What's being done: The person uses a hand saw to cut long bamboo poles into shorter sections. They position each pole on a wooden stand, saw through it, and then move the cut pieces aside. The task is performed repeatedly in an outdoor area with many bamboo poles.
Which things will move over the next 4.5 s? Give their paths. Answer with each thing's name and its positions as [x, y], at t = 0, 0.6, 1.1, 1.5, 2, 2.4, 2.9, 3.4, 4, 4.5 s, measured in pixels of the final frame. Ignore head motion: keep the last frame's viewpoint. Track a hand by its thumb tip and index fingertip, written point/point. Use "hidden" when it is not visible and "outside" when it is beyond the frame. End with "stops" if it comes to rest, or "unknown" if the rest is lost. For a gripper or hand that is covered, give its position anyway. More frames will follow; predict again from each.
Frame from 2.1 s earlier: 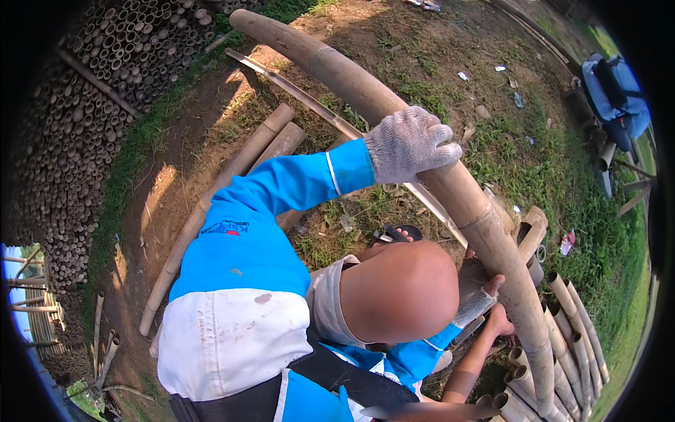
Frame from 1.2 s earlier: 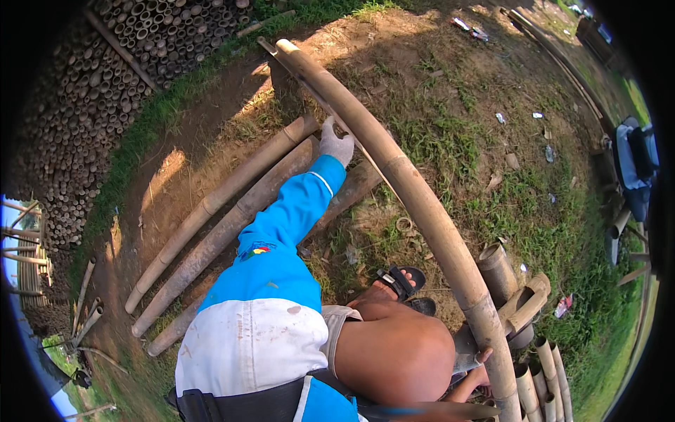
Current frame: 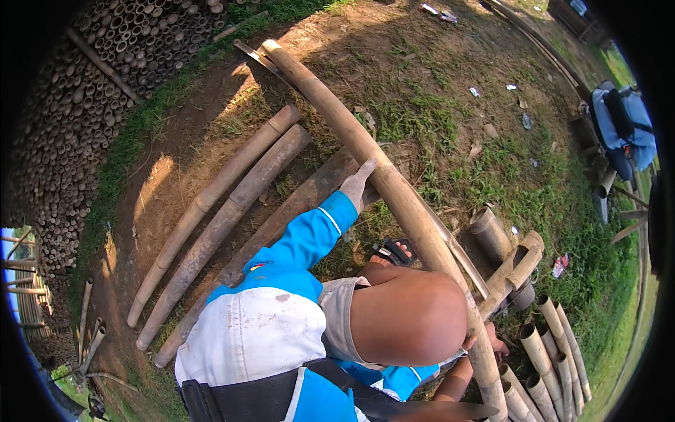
long thick bamboo pole: [386, 179] [391, 182] [439, 187] [438, 200] [414, 154] [414, 154] [414, 154] [414, 154] [443, 195] [449, 181]
thin split bamboo strip: [424, 207] [424, 207] [424, 207] [424, 207] [396, 178] [379, 162] [459, 200] [494, 251] [510, 259] [534, 244]
left hand: [372, 160]/[378, 165] [386, 160]/[389, 161] [390, 110]/[387, 112] [388, 115]/[382, 118] [343, 128]/[336, 133] [355, 124]/[344, 117] [410, 151]/[383, 121] [400, 168]/[407, 134] [413, 177]/[443, 166] [425, 169]/[457, 159]
right hand: [487, 308]/[501, 313] [478, 306]/[498, 311] [498, 258]/[493, 250] [487, 329]/[491, 324] [444, 273]/[464, 254] [458, 293]/[464, 274] [502, 309]/[516, 297] [506, 303]/[519, 296] [513, 323]/[527, 317] [531, 334]/[545, 328]

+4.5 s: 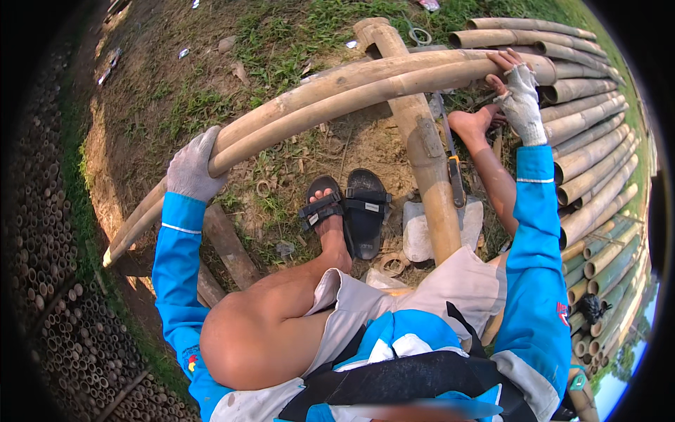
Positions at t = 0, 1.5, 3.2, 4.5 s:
long thick bamboo pole: [264, 114] [255, 105] [238, 112] [235, 108]
thin split bamboo strip: [285, 127] [288, 124] [281, 154] [261, 158]
hand saw with yellow and black handle: [447, 139] [447, 139] [466, 152] [446, 100]
left hand: [225, 167]/[220, 126] [270, 133]/[264, 97] [332, 96]/[328, 55] [355, 93]/[331, 51]
right hand: [492, 80]/[494, 59] [392, 79]/[392, 59] [470, 209]/[476, 198] [450, 160]/[463, 140]

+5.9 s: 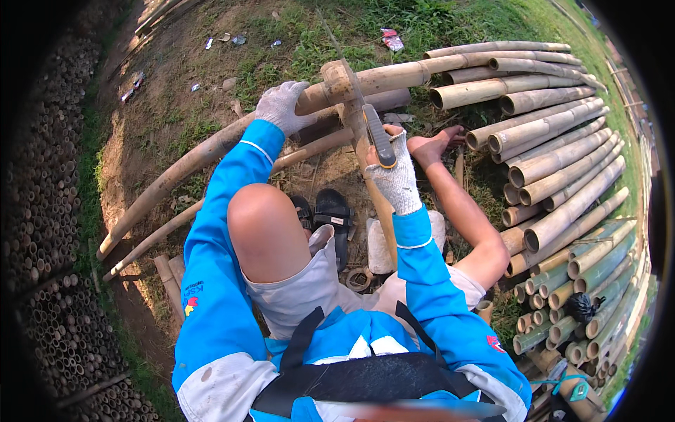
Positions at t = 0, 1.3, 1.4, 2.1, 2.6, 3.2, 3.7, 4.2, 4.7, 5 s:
long thick bamboo pole: [224, 141] [235, 136] [234, 136] [235, 134] [234, 135] [235, 135] [236, 134] [231, 136] stops
hand saw with yellow and black handle: [362, 105] [367, 117] [362, 108] [368, 121] [366, 114] [366, 110] [382, 171] [379, 171] [369, 139] [364, 113]
left hand: [313, 117]/[305, 84] [331, 107]/[324, 84] stops
right hand: [368, 151]/[378, 127] [379, 177]/[386, 150] [375, 169]/[385, 143] [379, 173]/[387, 153] [379, 167]/[388, 142] [376, 161]/[385, 136] [392, 239]/[408, 215] [389, 235]/[402, 212] [377, 206]/[387, 177] [379, 168]/[386, 139]

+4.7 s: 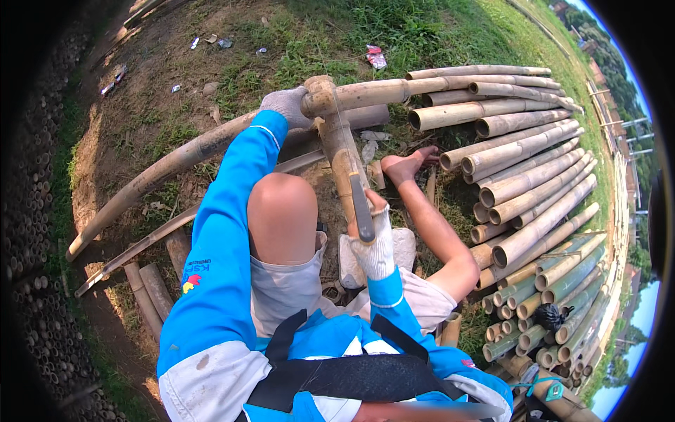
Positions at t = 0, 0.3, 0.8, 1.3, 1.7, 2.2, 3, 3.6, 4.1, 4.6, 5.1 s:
hand saw with yellow and black handle: [349, 158] [347, 132] [361, 177] [367, 214] [350, 164] [345, 122] [368, 198] [362, 178] [366, 201] [363, 195] [356, 157]
right hand: [353, 223]/[364, 197] [357, 187]/[366, 160] [372, 237]/[382, 217] [375, 274]/[388, 256] [357, 232]/[367, 207] [355, 184]/[362, 161] [372, 264]/[393, 243] [370, 237]/[386, 217] [373, 266]/[389, 247] [371, 262]/[385, 241] [364, 216]/[376, 193]

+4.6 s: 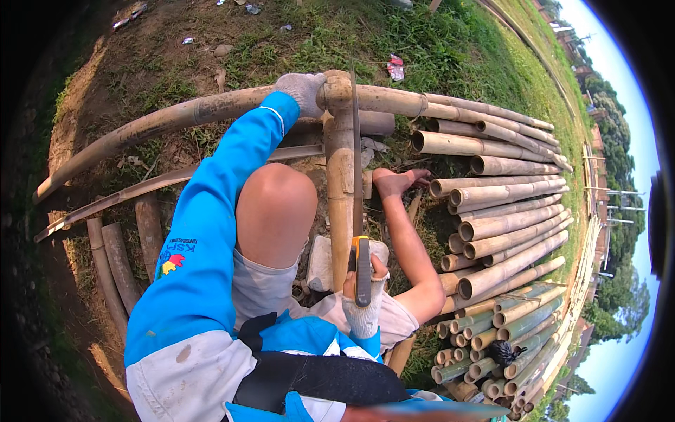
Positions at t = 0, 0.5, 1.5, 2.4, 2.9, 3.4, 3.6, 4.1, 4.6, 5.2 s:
hand saw with yellow and black handle: [358, 205] [358, 164] [360, 94] [361, 99] [360, 122] [361, 180] [356, 80] [356, 89] [360, 132] [357, 114]
right hand: [350, 272]/[369, 255] [351, 224]/[369, 204] [351, 135]/[368, 114] [360, 143]/[383, 121] [358, 174]/[376, 150] [363, 244]/[379, 224] [353, 121]/[368, 105] [357, 130]/[373, 110] [362, 179]/[375, 160] [358, 158]/[370, 139]

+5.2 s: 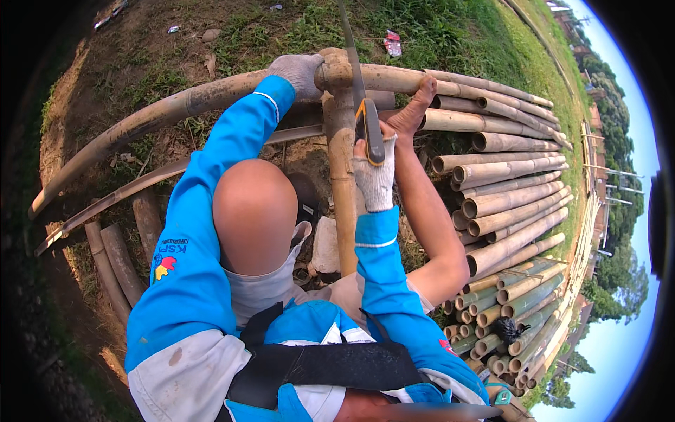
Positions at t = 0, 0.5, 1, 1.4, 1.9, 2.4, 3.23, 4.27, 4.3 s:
hand saw with yellow and black handle: [360, 93] [365, 147] [367, 194] [362, 136] [357, 86] [355, 68] [365, 194] [360, 163] [363, 179]
right hand: [362, 138]/[374, 119] [366, 204]/[383, 185] [362, 265]/[382, 246] [357, 195]/[375, 173] [355, 139]/[369, 118] [355, 109]/[367, 90] [359, 249]/[379, 228] [360, 188]/[374, 169] [364, 208]/[377, 189]

